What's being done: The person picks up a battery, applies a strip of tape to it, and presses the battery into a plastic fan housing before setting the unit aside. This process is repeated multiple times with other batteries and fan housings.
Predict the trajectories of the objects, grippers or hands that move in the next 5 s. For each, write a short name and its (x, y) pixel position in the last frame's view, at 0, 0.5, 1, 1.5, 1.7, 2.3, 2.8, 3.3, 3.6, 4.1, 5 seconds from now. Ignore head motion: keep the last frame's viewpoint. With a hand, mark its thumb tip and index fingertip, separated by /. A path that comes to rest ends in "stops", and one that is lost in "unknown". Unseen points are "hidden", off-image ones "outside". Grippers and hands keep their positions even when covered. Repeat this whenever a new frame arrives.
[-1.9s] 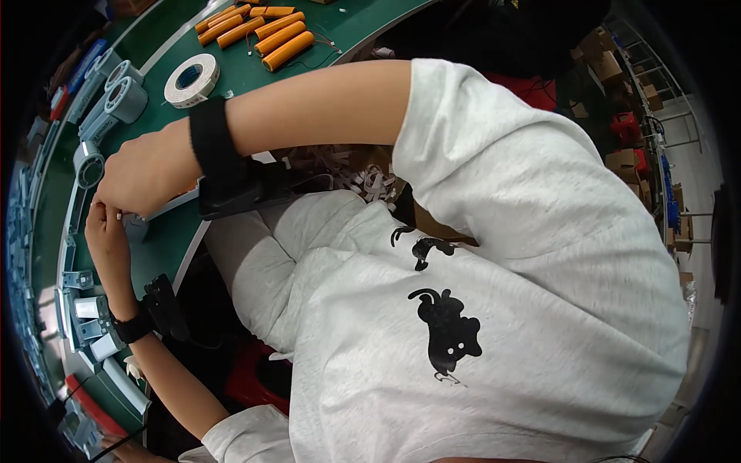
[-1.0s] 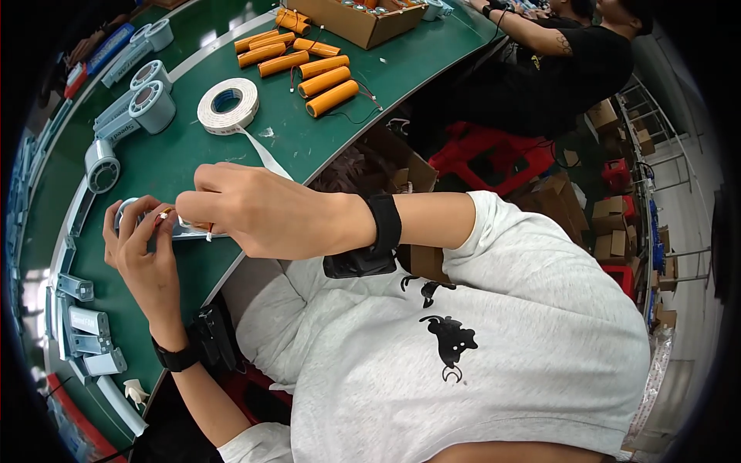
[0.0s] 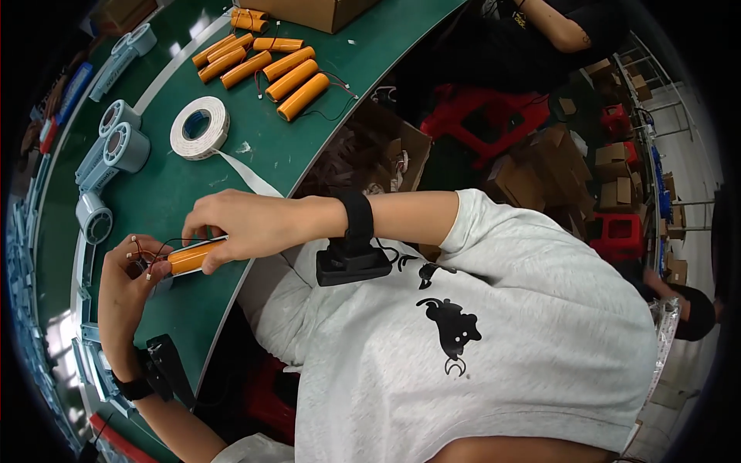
white tape roll: (199, 127) (199, 127) (199, 127) (199, 127) (199, 127) (199, 127) (199, 127) (199, 127) (199, 127) (176, 150) (101, 248)
light blue fan housing: (174, 265) (173, 246) (169, 255) (128, 101) outside outside stops
orange battery with wires: (196, 256) (190, 233) (190, 245) (180, 111) outside outside outside outside outside outside hidden
light blue fan housing: (125, 58) (125, 58) (125, 58) (125, 58) (125, 58) (192, 2) (139, 218) (151, 219) stops
light blue fan housing: (111, 64) (111, 64) (111, 64) (111, 64) (111, 64) (166, 8) (126, 276) (161, 279) (146, 269) stops
orange battery with wires: (245, 68) (245, 68) (245, 68) (245, 68) (245, 68) (245, 68) (245, 68) (245, 68) (213, 65) (290, 68) (237, 150)
left hand: (169, 267)/(163, 253) (179, 279)/(167, 260) (178, 283)/(168, 262) (118, 287)/(84, 253) (103, 252)/(90, 228) (157, 232)/(157, 219) (56, 303)/(46, 293) (172, 259)/(117, 255) (176, 239)/(132, 194) (195, 177)/(174, 150) (134, 259)/(100, 250)
right hand: (211, 269)/(190, 245) (217, 271)/(205, 260) (220, 274)/(196, 259) (189, 217)/(184, 186) (161, 72)/(167, 57) (176, 28)/(154, 28) (151, 273)/(147, 303) (248, 74)/(248, 67) (219, 82)/(214, 71) (240, 80)/(242, 93) (240, 186)/(227, 167)

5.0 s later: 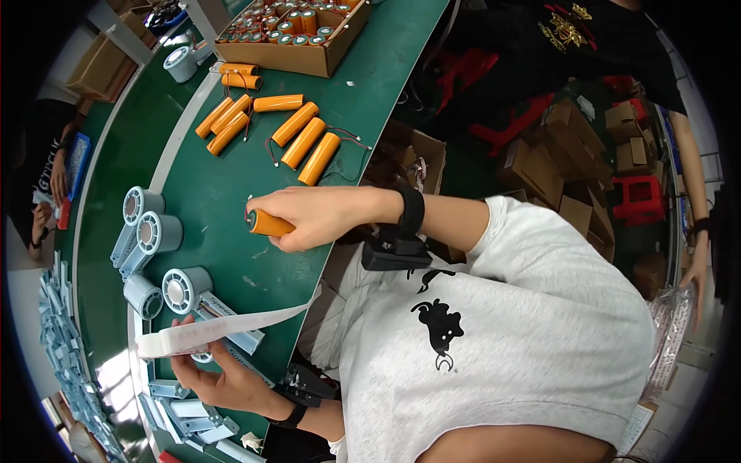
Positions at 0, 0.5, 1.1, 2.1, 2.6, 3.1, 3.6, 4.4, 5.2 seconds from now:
white tape roll: (174, 340) (153, 358) (196, 300) (235, 245) (241, 234) (263, 227) stops
light blue fan housing: (208, 307) (208, 307) (208, 307) (208, 307) (208, 307) (208, 307) (214, 308) (224, 317) (210, 320)
orange battery with wires: (272, 225) (278, 285) (253, 236) (246, 166) (241, 153) (248, 128) (246, 244) (228, 301) (215, 336)
left hand: (202, 336)/(167, 335) (175, 332)/(142, 332) (234, 306)/(202, 293) (267, 253)/(240, 241) (266, 260)/(245, 232) (269, 241)/(263, 224) (201, 318)/(198, 275) (210, 332)/(206, 306) (203, 308)/(202, 294)
right hand: (282, 253)/(265, 236) (265, 313)/(278, 297) (234, 266)/(219, 235) (218, 151)/(212, 147) (213, 139)/(210, 131) (214, 134)/(206, 106) (239, 262)/(226, 226) (230, 291)/(211, 267) (242, 309)/(229, 300)

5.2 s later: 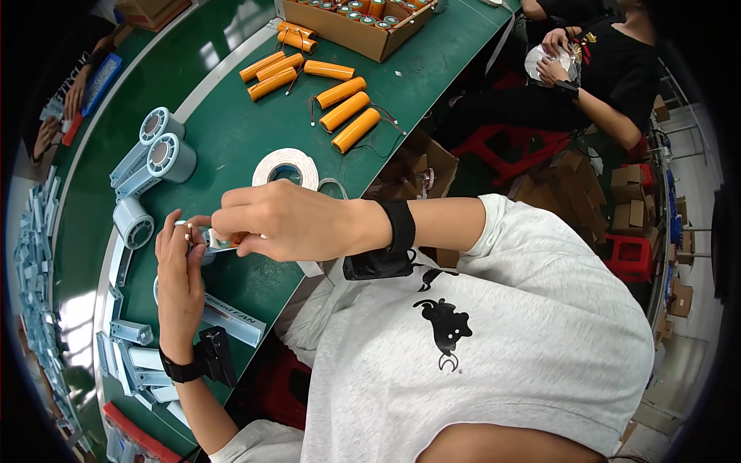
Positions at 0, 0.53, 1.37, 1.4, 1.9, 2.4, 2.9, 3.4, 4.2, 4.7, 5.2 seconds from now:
white tape roll: (286, 176) (286, 176) (286, 176) (286, 176) (246, 205) (201, 249) (193, 237) (211, 224) (259, 185) (267, 177) (276, 170)
light blue fan housing: (215, 243) (204, 248) (167, 63) (167, 59) (260, 9) (260, 9) (260, 9) (260, 9) (260, 9) (260, 9) hidden
light blue fan housing: (213, 313) (213, 313) (213, 313) (213, 313) (213, 313) (213, 313) (213, 313) (213, 313) (213, 313) (213, 313) (203, 281)
orange battery with wires: (239, 237) hidden hidden hidden (284, 2) (284, 2) (284, 2) (284, 2) (284, 2) hidden hidden
orange battery with wires: (279, 67) (279, 67) (271, 67) (270, 67) (264, 67) (283, 114) (329, 183) (290, 169) outside (400, 51) (198, 249)
left hand: (197, 247)/(200, 231) (200, 253)/(187, 217) (266, 275)/(257, 236) (267, 266)/(260, 228) (256, 235)/(248, 215) (221, 266)/(200, 248) (208, 264)/(184, 232) (218, 261)/(208, 231) (283, 212)/(272, 191) (286, 181)/(285, 172) (193, 305)/(190, 288)
right hand: (244, 252)/(235, 236) (231, 240)/(221, 233) (180, 47)/(186, 36) (183, 54)/(186, 45) (269, 87)/(264, 68) (257, 167)/(272, 150) (279, 204)/(276, 202) (240, 199)/(245, 183) (334, 2)/(330, 2) (234, 120)/(240, 82) (201, 262)/(174, 241)

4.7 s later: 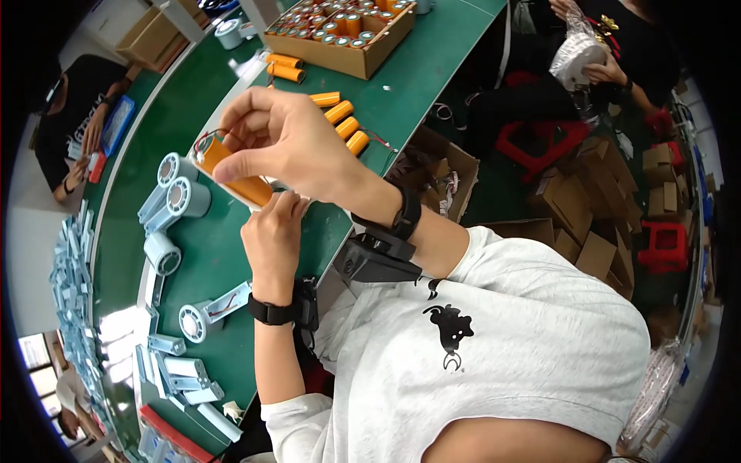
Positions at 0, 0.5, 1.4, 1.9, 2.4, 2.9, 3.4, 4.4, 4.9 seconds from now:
white tape roll: (268, 213) (276, 205) (276, 205) (276, 205) (276, 205) (281, 208) (196, 272) (203, 268) (190, 268)
light blue fan housing: (215, 313) (225, 303) (203, 325) (216, 326) (126, 150) (157, 109) stops
orange battery with wires: (234, 172) (201, 290) (213, 314) (220, 326) (138, 148) (168, 107) stops
orange battery with wires: (266, 119) (266, 119) (266, 119) (266, 119) (269, 133) (274, 148) (279, 167) (265, 216) (249, 199)
left hand: (290, 212)/(287, 204) (220, 323)/(216, 309) (217, 312)/(209, 311) (228, 317)/(201, 295) (187, 244)/(150, 221) (299, 234)/(288, 214) (214, 282)/(199, 263) (229, 284)/(204, 266) (222, 274)/(192, 257)
right hand: (216, 183)/(217, 146) (214, 292)/(191, 277) (241, 305)/(234, 300) (237, 299)/(234, 294) (152, 149)/(159, 151) (235, 119)/(229, 116) (284, 143)/(273, 160) (239, 257)/(248, 260) (246, 229)/(254, 214)

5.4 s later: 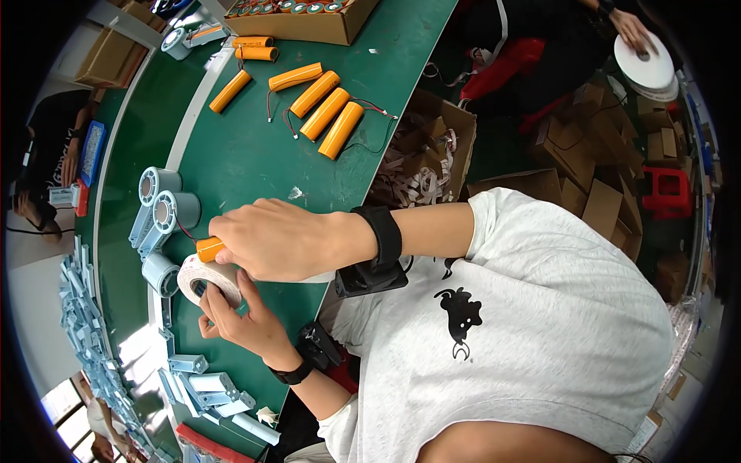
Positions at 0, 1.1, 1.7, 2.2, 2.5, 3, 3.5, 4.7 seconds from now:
white tape roll: (210, 282) (192, 304) (207, 291) (201, 315) (212, 299) (213, 280) (217, 288) (223, 296)
orange battery with wires: (215, 248) (215, 253) (216, 276) (223, 209) (215, 241) (223, 249) (231, 247) (233, 252)
left hand: (246, 274)/(213, 276) (219, 297)/(196, 293) (239, 289)/(214, 280) (223, 300)/(205, 306) (236, 292)/(213, 294) (245, 279)/(215, 273) (249, 292)/(223, 277) (262, 295)/(229, 288)
right hand: (229, 262)/(241, 249) (222, 264)/(240, 252) (231, 273)/(242, 254) (218, 229)/(222, 225) (214, 243)/(220, 235) (224, 266)/(222, 254) (242, 253)/(234, 241) (231, 272)/(212, 241)

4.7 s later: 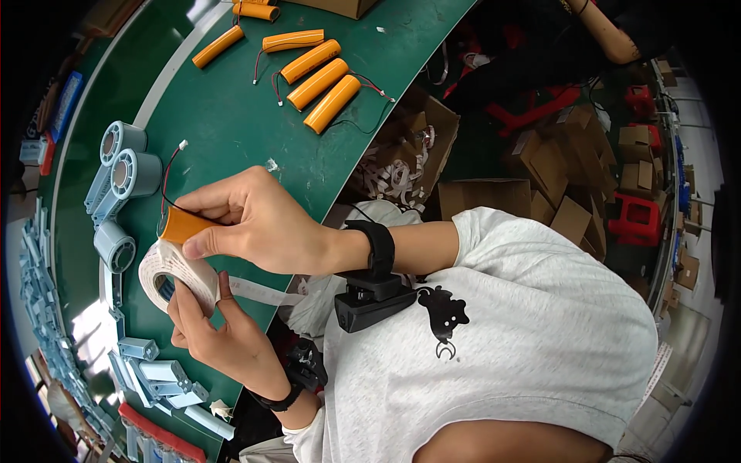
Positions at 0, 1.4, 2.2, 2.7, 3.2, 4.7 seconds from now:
white tape roll: (177, 279) (178, 289) (206, 300) (222, 281) (223, 289) (206, 278)
orange battery with wires: (191, 229) (198, 233) (202, 234) (214, 218) (247, 199) (193, 234)
left hand: (220, 280)/(183, 270) (209, 295)/(185, 283) (237, 304)/(209, 293) (254, 284)/(226, 275) (255, 285)/(232, 282) (237, 277)/(208, 275)
right hand: (188, 252)/(169, 213) (198, 276)/(187, 229) (199, 247)/(214, 222) (217, 258)/(227, 244) (203, 222)/(234, 215) (176, 221)/(175, 214)

